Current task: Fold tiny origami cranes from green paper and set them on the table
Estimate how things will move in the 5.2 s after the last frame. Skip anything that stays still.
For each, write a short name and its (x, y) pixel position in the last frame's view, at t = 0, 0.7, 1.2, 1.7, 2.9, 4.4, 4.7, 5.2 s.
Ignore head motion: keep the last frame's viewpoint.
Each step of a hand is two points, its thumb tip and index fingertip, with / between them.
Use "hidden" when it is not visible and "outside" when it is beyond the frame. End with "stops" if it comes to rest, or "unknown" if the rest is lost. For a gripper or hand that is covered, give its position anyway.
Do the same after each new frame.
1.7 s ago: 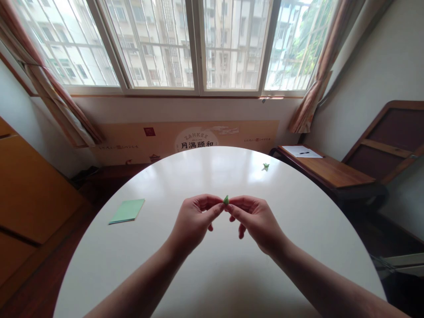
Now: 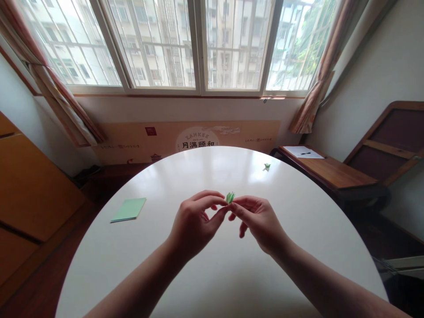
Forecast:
left hand: (226, 208)/(228, 207) (222, 208)/(227, 209) (223, 210)/(230, 211) (228, 211)/(236, 214) (227, 208)/(226, 207) (228, 203)/(219, 206) (230, 203)/(227, 196) (232, 205)/(231, 206)

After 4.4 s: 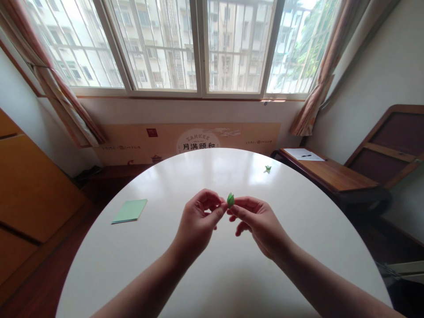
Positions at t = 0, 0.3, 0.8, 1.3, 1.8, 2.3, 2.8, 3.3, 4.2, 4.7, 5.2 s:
left hand: (231, 205)/(221, 208) (232, 205)/(229, 199) (234, 207)/(233, 208) (233, 207)/(231, 198) (231, 207)/(233, 205) (232, 209)/(231, 212) (231, 210)/(233, 214) (230, 208)/(233, 213) (231, 208)/(229, 200) (231, 210)/(231, 216) (232, 209)/(232, 212)
right hand: (231, 209)/(228, 204) (232, 207)/(229, 208) (230, 209)/(227, 208) (230, 208)/(228, 213) (229, 214)/(229, 214) (228, 216)/(227, 212) (228, 216)/(227, 210) (231, 208)/(229, 215) (232, 207)/(230, 213) stops

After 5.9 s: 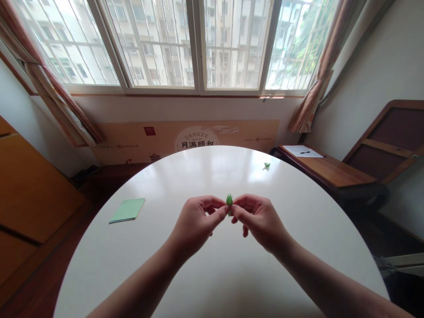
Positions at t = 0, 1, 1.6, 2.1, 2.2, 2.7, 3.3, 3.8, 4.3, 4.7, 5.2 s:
left hand: (231, 209)/(232, 211) (228, 205)/(229, 204) (233, 204)/(233, 207) (230, 204)/(230, 200) (229, 204)/(229, 200) (229, 206)/(230, 207) (228, 208)/(229, 212) (228, 206)/(228, 209) (231, 204)/(231, 210) (231, 207)/(230, 215) (231, 205)/(229, 213)
right hand: (229, 207)/(228, 210) (229, 209)/(227, 205) (228, 210)/(233, 209) (229, 211)/(241, 210) (229, 210)/(242, 210) (227, 211)/(241, 210) (229, 211)/(236, 207) (229, 208)/(230, 207) (233, 205)/(232, 207) (233, 207)/(230, 208) (228, 205)/(228, 211)

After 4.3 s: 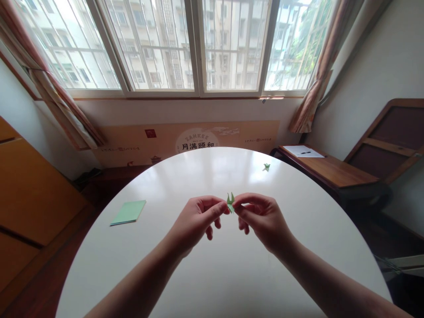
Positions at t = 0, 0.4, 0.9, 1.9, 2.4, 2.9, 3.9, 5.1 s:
right hand: (232, 207)/(231, 209) (232, 208)/(229, 210) (227, 207)/(227, 212) (228, 210)/(226, 213) (229, 210)/(229, 216) (228, 209)/(228, 215) (226, 215)/(226, 219) (226, 216)/(228, 222)

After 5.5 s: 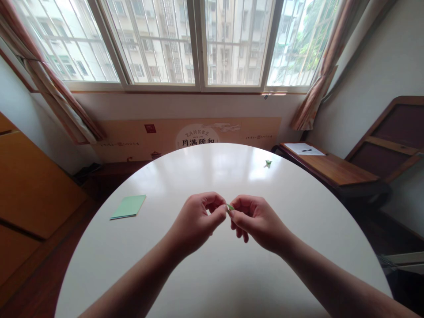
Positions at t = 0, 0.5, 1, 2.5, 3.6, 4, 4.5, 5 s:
green origami crane: (230, 208) (228, 207) (225, 217) (229, 202) (231, 198) (230, 202) (228, 209) (227, 211)
left hand: (225, 209)/(226, 217) (231, 213)/(228, 219) (220, 224)/(223, 228) (228, 207)/(227, 206) (228, 202)/(225, 203) (228, 203)/(226, 206) (220, 214)/(224, 214) (217, 212)/(222, 218)
right hand: (227, 215)/(230, 220) (228, 215)/(229, 218) (226, 225)/(228, 228) (227, 209)/(226, 215) (232, 201)/(233, 213) (231, 207)/(232, 218) (227, 212)/(229, 220) (226, 215)/(234, 223)

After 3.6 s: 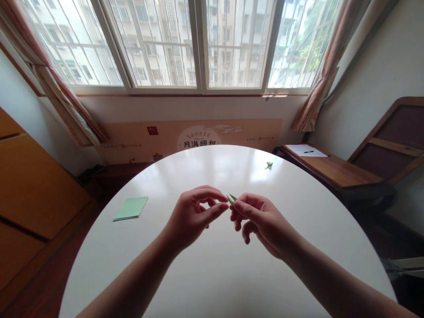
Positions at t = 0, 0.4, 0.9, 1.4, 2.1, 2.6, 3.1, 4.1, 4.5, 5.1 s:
green origami crane: (233, 201) (231, 205) (229, 211) (229, 214) (231, 217) (236, 211) (240, 206) (236, 204) (232, 209) (231, 208)
left hand: (229, 204)/(226, 206) (229, 206)/(228, 208) (221, 216)/(225, 216) (219, 214)/(223, 221) (222, 218)/(227, 225) (224, 213)/(229, 216) (237, 210)/(236, 213) (229, 200)/(229, 206) (228, 207)/(227, 212) (232, 213)/(228, 215)
right hand: (233, 204)/(235, 216) (232, 209)/(233, 221) (228, 214)/(231, 223) (228, 217)/(235, 226) (229, 219)/(238, 227) (233, 215)/(240, 220) (236, 210)/(240, 216) (236, 206)/(241, 215) (232, 211)/(237, 222) (231, 213)/(234, 219)

